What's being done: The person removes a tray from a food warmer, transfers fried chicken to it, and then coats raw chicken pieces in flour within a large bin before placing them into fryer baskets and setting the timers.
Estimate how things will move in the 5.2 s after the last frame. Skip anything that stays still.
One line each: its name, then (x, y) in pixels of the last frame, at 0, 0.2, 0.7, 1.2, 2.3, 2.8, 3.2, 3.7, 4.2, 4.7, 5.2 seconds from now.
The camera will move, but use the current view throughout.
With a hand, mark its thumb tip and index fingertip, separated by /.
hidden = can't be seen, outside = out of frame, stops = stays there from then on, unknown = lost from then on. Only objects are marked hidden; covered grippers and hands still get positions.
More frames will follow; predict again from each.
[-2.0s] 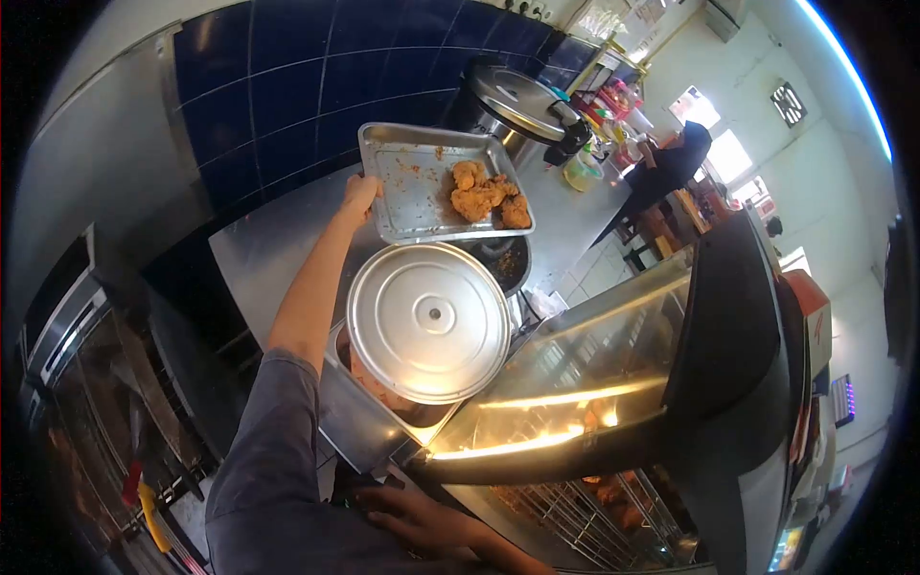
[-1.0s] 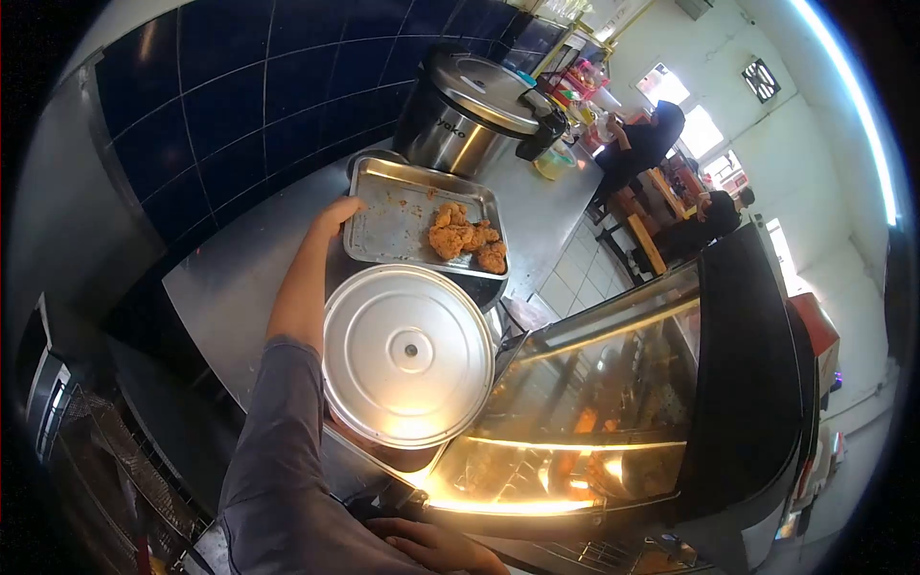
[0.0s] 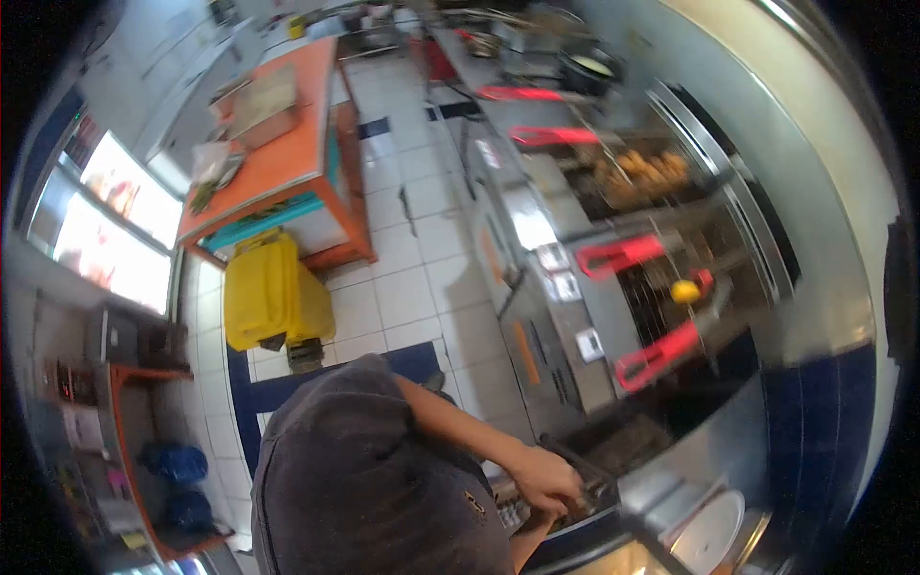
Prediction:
large metal flour bin: (264, 106) (264, 106) (264, 106) (267, 95) (424, 82) (478, 97) (488, 101) (506, 100) stops
left hand: (554, 511)/(555, 498) (437, 360)/(432, 357) (280, 139)/(288, 140) (274, 121)/(270, 129) (352, 119)/(355, 115) (412, 114)/(414, 109) (427, 109)/(426, 108) (423, 88)/(419, 99) (476, 74)/(479, 74) (457, 72)/(464, 70) (451, 75)/(454, 74)
right hand: (528, 464)/(524, 462) (475, 382)/(478, 379) (406, 211)/(410, 215) (301, 93)/(310, 93) (424, 105)/(428, 105) (486, 118)/(490, 119) (499, 118)/(502, 123) (487, 99)/(492, 107) (485, 77)/(479, 73) (501, 87)/(500, 92) (490, 86)/(485, 103)

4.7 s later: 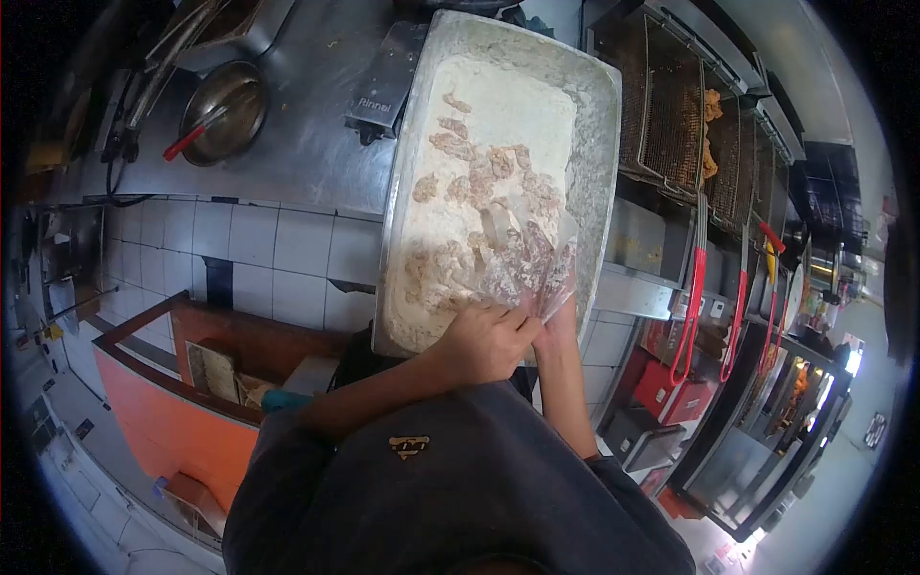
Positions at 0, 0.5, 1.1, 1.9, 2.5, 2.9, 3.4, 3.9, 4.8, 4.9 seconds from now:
handful of floured chicken pieces: (440, 270) (440, 270) (440, 270) (446, 266) (455, 273) (458, 249) (436, 247) (473, 241) (667, 131) (652, 142)
left hand: (523, 339)/(530, 326) (531, 358)/(531, 352) (527, 363)/(526, 355) (387, 280)/(373, 249) (392, 282)/(374, 250) stops
right hand: (566, 250)/(533, 232) (548, 267)/(525, 265) (505, 259)/(516, 240) (438, 277)/(435, 236) (442, 270)/(450, 244) (443, 263)/(448, 223) (445, 271)/(428, 247) (472, 236)/(474, 219) (654, 133)/(657, 132) (643, 130)/(647, 135)

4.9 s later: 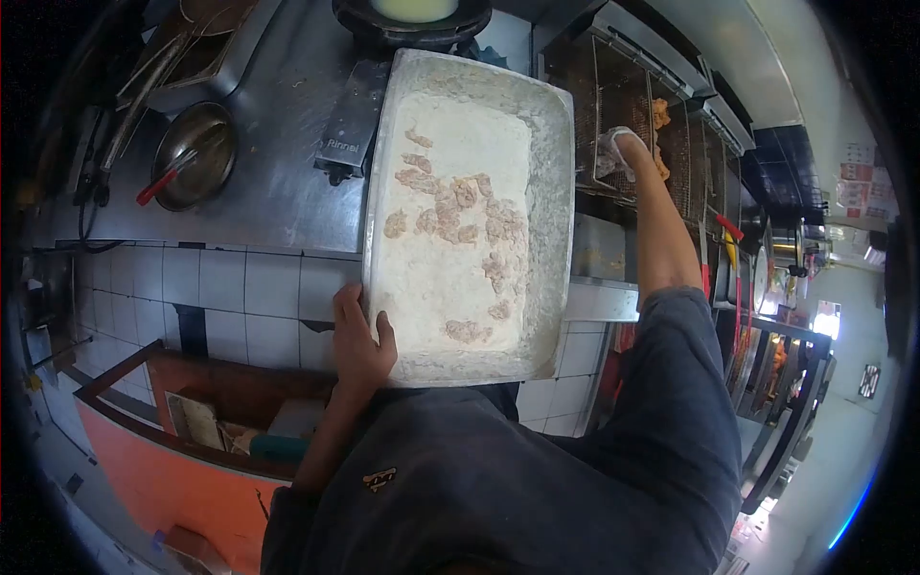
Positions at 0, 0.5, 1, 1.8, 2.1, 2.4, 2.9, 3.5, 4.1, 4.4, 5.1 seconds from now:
handful of floured chicken pieces: (466, 210) (466, 210) (467, 205) (465, 214) (471, 249) (448, 253) (432, 253) (455, 217) (473, 215) (448, 243) (498, 220)
right hand: (596, 146)/(599, 149) (498, 221)/(502, 205) (466, 212)/(483, 178) (457, 216)/(467, 191) (452, 274)/(460, 225) (430, 278)/(445, 227) (420, 272)/(419, 246) (454, 219)/(452, 203) (465, 197)/(474, 195) (428, 264)/(437, 226) (491, 221)/(500, 200)

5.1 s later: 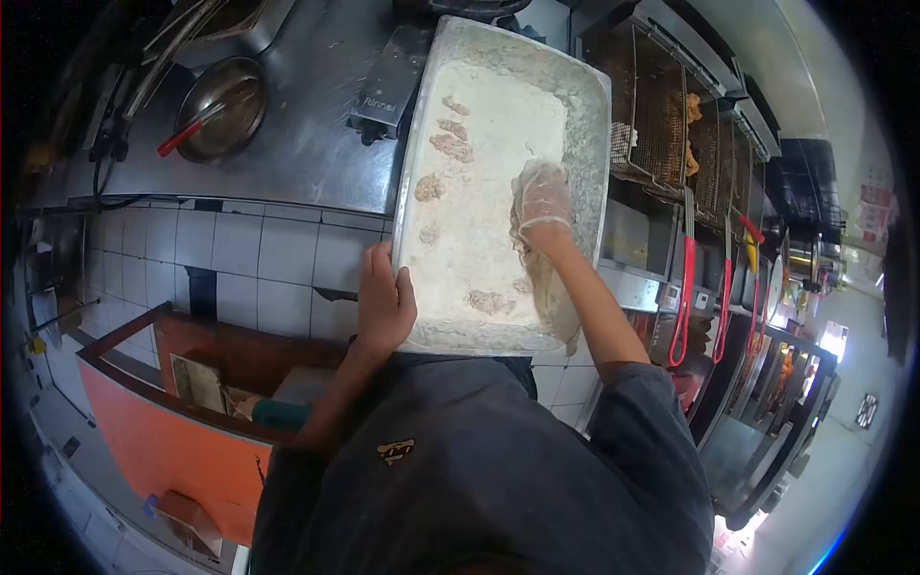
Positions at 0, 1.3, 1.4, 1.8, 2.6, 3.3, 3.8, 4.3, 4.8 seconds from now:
handful of floured chicken pieces: (529, 194) (550, 179) (582, 161) (646, 110) (624, 99) stops
handful of floured chicken pieces: (451, 138) (451, 138) (451, 138) (451, 138) (453, 120) (465, 225) (473, 219) (508, 232) (507, 253)
right hand: (523, 193)/(533, 174) (581, 159)/(556, 150) (620, 140)/(590, 131) (646, 86)/(645, 94) (449, 120)/(455, 114) (457, 232)/(453, 210) (433, 230)/(447, 191) (499, 228)/(508, 206) (517, 259)/(527, 248)

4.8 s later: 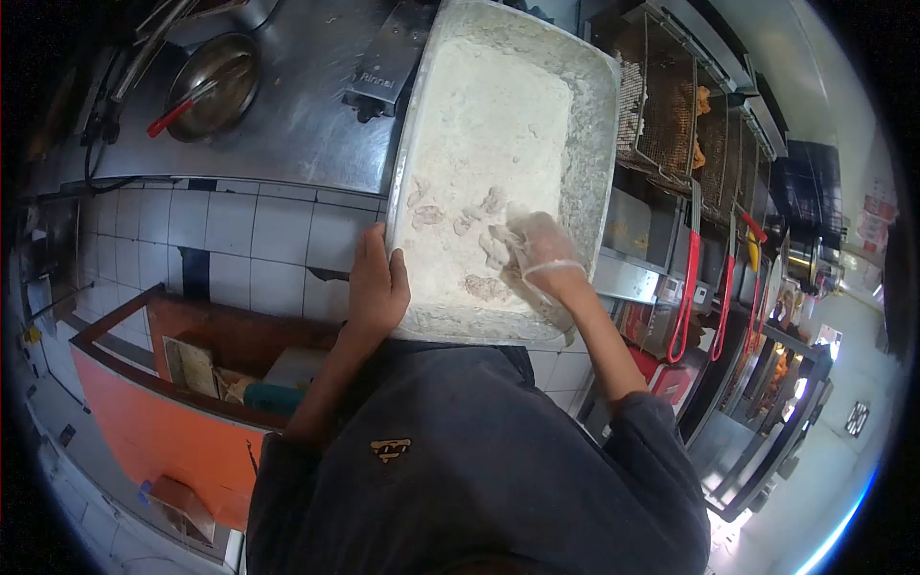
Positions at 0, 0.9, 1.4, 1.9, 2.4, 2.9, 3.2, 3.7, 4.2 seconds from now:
handful of floured chicken pieces: (506, 237) (493, 239) (458, 241) (434, 229) (476, 195) (673, 83) (656, 89) (644, 99) (644, 99)
right hand: (516, 245)/(527, 233) (514, 231)/(521, 221) (449, 248)/(446, 223) (433, 254)/(418, 225) (472, 187)/(478, 175) (690, 75)/(673, 71) (664, 72)/(667, 80) (510, 183)/(518, 182) (418, 211)/(417, 194)

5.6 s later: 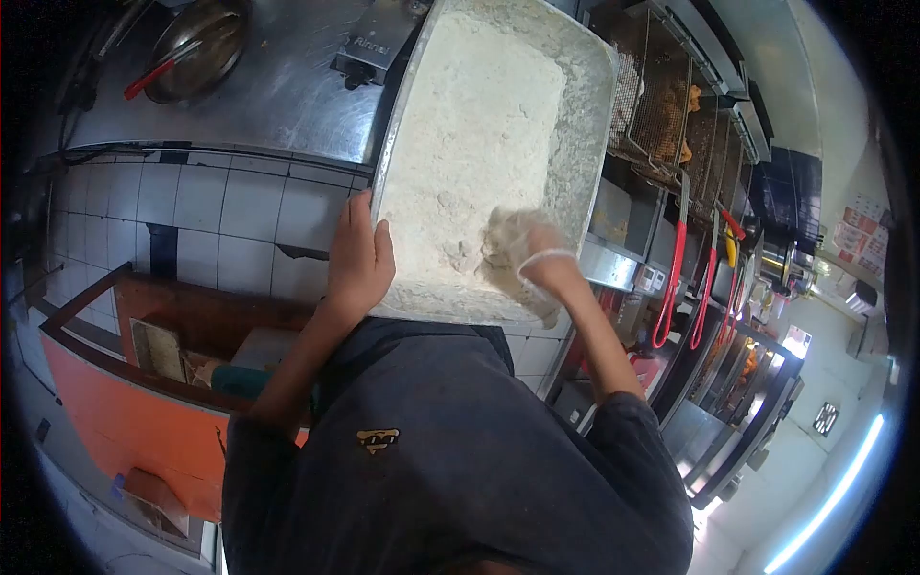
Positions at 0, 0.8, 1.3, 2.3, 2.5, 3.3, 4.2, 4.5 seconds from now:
handful of floured chicken pieces: (502, 241) (473, 250) (430, 242) (423, 255) (435, 261) (502, 251) (497, 267) (486, 267)
right hand: (494, 255)/(502, 235) (469, 252)/(477, 234) (422, 256)/(417, 231) (405, 262)/(421, 261) (424, 266)/(438, 262) (489, 262)/(499, 238) (493, 273)/(502, 268) (473, 270)/(495, 262)

